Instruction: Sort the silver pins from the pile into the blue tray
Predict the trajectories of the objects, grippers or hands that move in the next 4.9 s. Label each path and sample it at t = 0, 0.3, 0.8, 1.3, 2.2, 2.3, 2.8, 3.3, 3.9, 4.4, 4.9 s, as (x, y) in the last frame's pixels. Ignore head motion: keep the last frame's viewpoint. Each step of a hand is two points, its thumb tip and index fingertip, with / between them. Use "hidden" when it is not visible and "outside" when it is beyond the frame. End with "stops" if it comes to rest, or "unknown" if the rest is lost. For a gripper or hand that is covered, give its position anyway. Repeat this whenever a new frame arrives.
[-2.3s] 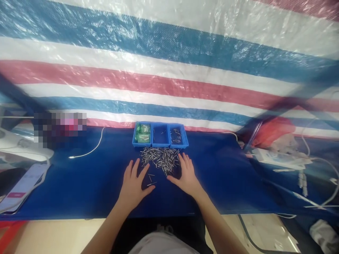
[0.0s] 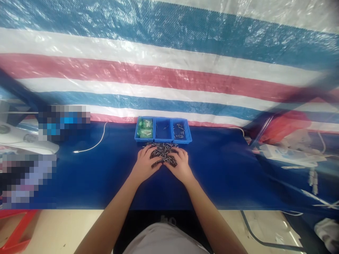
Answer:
right hand: (166, 162)/(167, 155) (166, 162)/(165, 162) (166, 162)/(165, 162) (167, 161)/(166, 162) (170, 153)/(167, 149) (168, 154)/(167, 151) (165, 157)/(163, 156) (169, 157)/(165, 159) (166, 160)/(161, 159) (166, 160)/(163, 157) (166, 159)/(163, 156)

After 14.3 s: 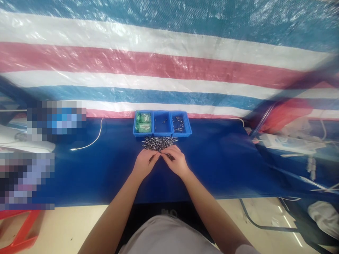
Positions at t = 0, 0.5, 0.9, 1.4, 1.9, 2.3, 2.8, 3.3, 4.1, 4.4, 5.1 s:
silver pin: hidden hidden hidden (163, 150) (175, 139) (177, 132) hidden hidden hidden hidden hidden
right hand: (163, 154)/(161, 153) (163, 155)/(163, 153) (164, 153)/(162, 153) (164, 152)/(164, 150) (179, 141)/(178, 138) (180, 139)/(180, 134) (182, 143)/(180, 143) (189, 136)/(189, 132) (178, 143)/(175, 141) stops

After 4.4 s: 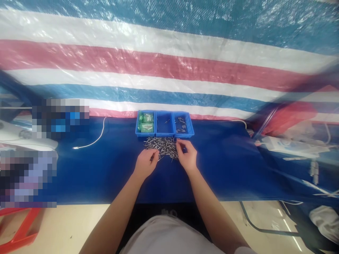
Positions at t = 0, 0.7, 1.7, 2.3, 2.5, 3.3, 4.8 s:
right hand: (178, 144)/(177, 141) (178, 144)/(177, 143) (165, 152)/(163, 148) (167, 151)/(164, 151) (167, 150)/(168, 157) (169, 149)/(172, 158) (168, 149)/(171, 158)

